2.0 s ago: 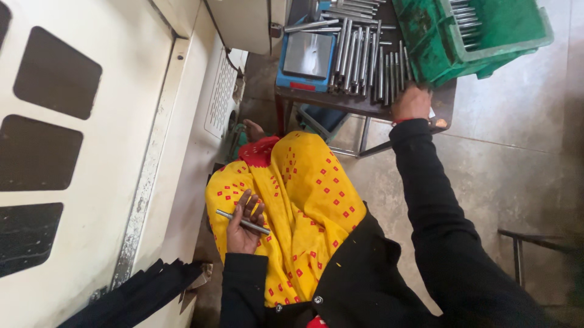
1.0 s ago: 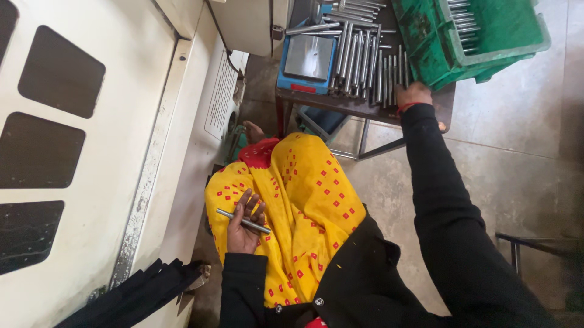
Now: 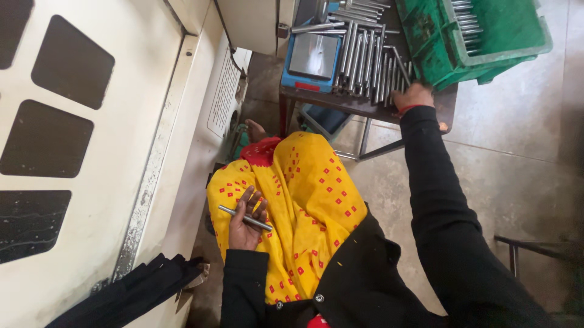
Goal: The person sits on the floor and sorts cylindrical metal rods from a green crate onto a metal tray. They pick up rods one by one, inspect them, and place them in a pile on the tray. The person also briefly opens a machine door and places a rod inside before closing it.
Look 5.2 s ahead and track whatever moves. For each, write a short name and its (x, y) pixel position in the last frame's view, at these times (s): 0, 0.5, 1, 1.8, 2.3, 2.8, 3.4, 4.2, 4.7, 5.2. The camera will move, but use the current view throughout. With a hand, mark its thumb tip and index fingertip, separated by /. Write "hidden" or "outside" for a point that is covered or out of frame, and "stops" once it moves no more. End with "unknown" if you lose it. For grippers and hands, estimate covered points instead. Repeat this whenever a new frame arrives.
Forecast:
bunch of steel rods: (401, 71) (402, 72) (403, 74) (403, 72) (401, 70) (402, 67) (402, 64) (404, 67) (401, 83) (401, 85)
right hand: (392, 92)/(410, 92) (405, 87)/(414, 90) (384, 98)/(415, 83) (385, 98)/(421, 78) (387, 88)/(426, 75) (387, 86)/(412, 83) (392, 85)/(410, 80) (395, 82)/(413, 81) (404, 82)/(400, 85) (402, 76)/(400, 84)

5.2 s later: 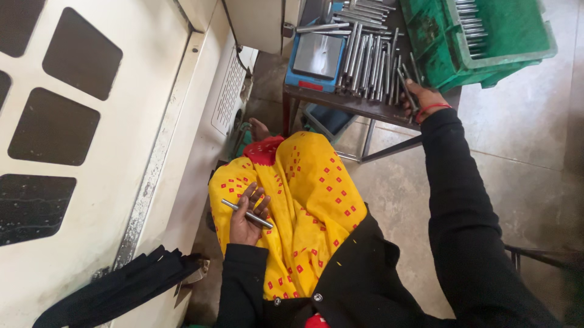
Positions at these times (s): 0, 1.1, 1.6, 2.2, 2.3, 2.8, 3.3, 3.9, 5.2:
bunch of steel rods: (408, 89) (398, 60) (382, 56) hidden hidden hidden hidden hidden hidden
right hand: (410, 81)/(407, 88) (389, 70)/(410, 54) (374, 68)/(392, 52) (388, 68)/(407, 54) (392, 65)/(403, 55) (371, 74)/(373, 62) (378, 74)/(385, 63) (409, 42)/(413, 31) (394, 88)/(402, 76)

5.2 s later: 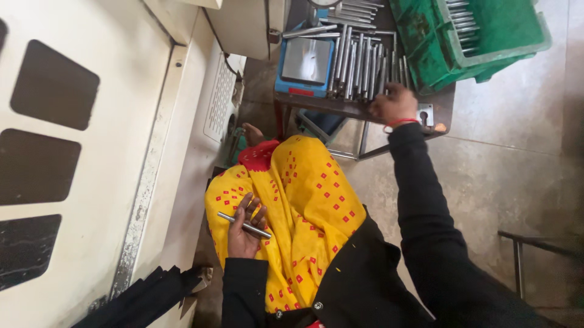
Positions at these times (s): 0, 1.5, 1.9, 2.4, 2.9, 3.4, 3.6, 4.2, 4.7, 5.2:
right hand: (380, 94)/(387, 81) (379, 58)/(383, 46) (407, 59)/(405, 50) (402, 70)/(403, 63) (395, 92)/(403, 80) (382, 75)/(385, 67) (376, 77)/(381, 71) (398, 97)/(415, 85) (396, 84)/(403, 90) (391, 88)/(391, 78)

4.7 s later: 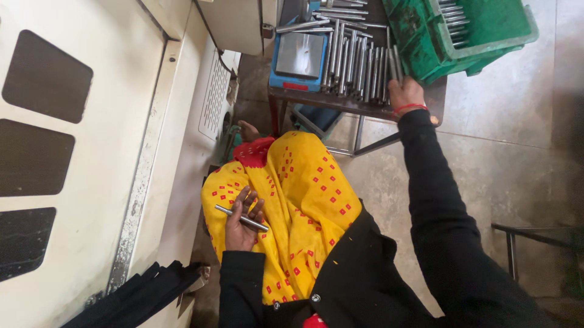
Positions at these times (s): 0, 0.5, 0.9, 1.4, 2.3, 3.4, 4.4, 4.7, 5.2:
shiny steel rod: (242, 218) (241, 217) (241, 218) (241, 217) (242, 217) (239, 217) (240, 216) (241, 217) (283, 191)
small bundle of steel rods: hidden hidden hidden hidden hidden (397, 75) (399, 81) (404, 85) (295, 184)
left hand: (236, 200)/(245, 187) (236, 201)/(244, 188) (235, 202)/(244, 188) (235, 200)/(244, 187) (237, 201)/(246, 188) (234, 200)/(244, 187) (234, 200)/(244, 187) (235, 201)/(244, 188) (279, 175)/(291, 168)
right hand: (394, 78)/(401, 84) (388, 81)/(389, 71) (382, 77)/(386, 75) (363, 67)/(365, 63) (360, 74)/(362, 71) (394, 94)/(404, 84) (394, 96)/(411, 92) (400, 95)/(400, 97) (315, 191)/(307, 176)

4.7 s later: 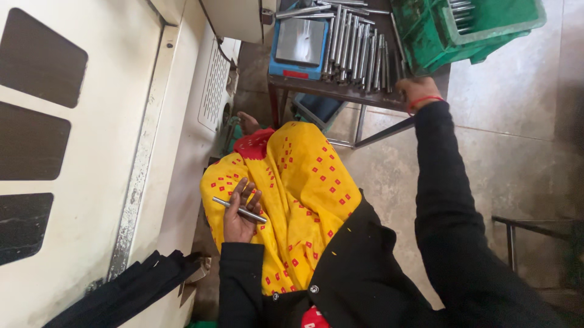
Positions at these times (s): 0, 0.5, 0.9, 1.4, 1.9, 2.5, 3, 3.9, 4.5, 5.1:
shiny steel rod: (239, 210) (280, 183) (280, 191) (258, 199) stops
small bundle of steel rods: (401, 73) (293, 175) (287, 183) (265, 192) stops
left hand: (233, 194)/(242, 181) (276, 166)/(288, 160) (271, 171)/(282, 162) (249, 184)/(257, 175) (248, 181)/(257, 172) stops
right hand: (397, 83)/(398, 85) (313, 182)/(304, 167) (326, 135)/(320, 127) (373, 62)/(378, 41) (384, 51)/(392, 29) (381, 77)/(385, 65) (380, 75)/(396, 57) (390, 46)/(390, 33) (391, 71)/(395, 68) (388, 80)/(397, 76)

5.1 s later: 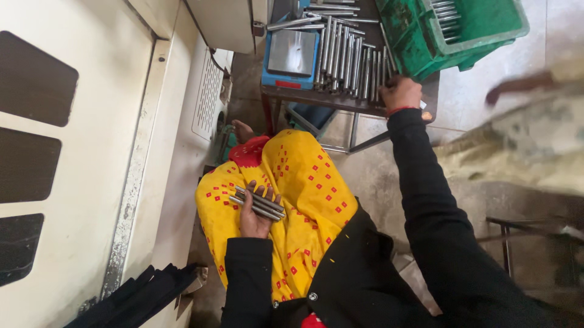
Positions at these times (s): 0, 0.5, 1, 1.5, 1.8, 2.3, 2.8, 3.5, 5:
shiny steel rod: (387, 46) (387, 46) (387, 46) (387, 46) (387, 46) (387, 46) (387, 46) (387, 46) (367, 32)
right hand: (381, 88)/(390, 84) (376, 80)/(386, 79) (395, 78)/(397, 75) (385, 80)/(391, 77) (365, 76)/(370, 74) (396, 86)/(397, 81) (386, 74)/(389, 63) (394, 70)/(395, 70) (384, 44)/(381, 45)

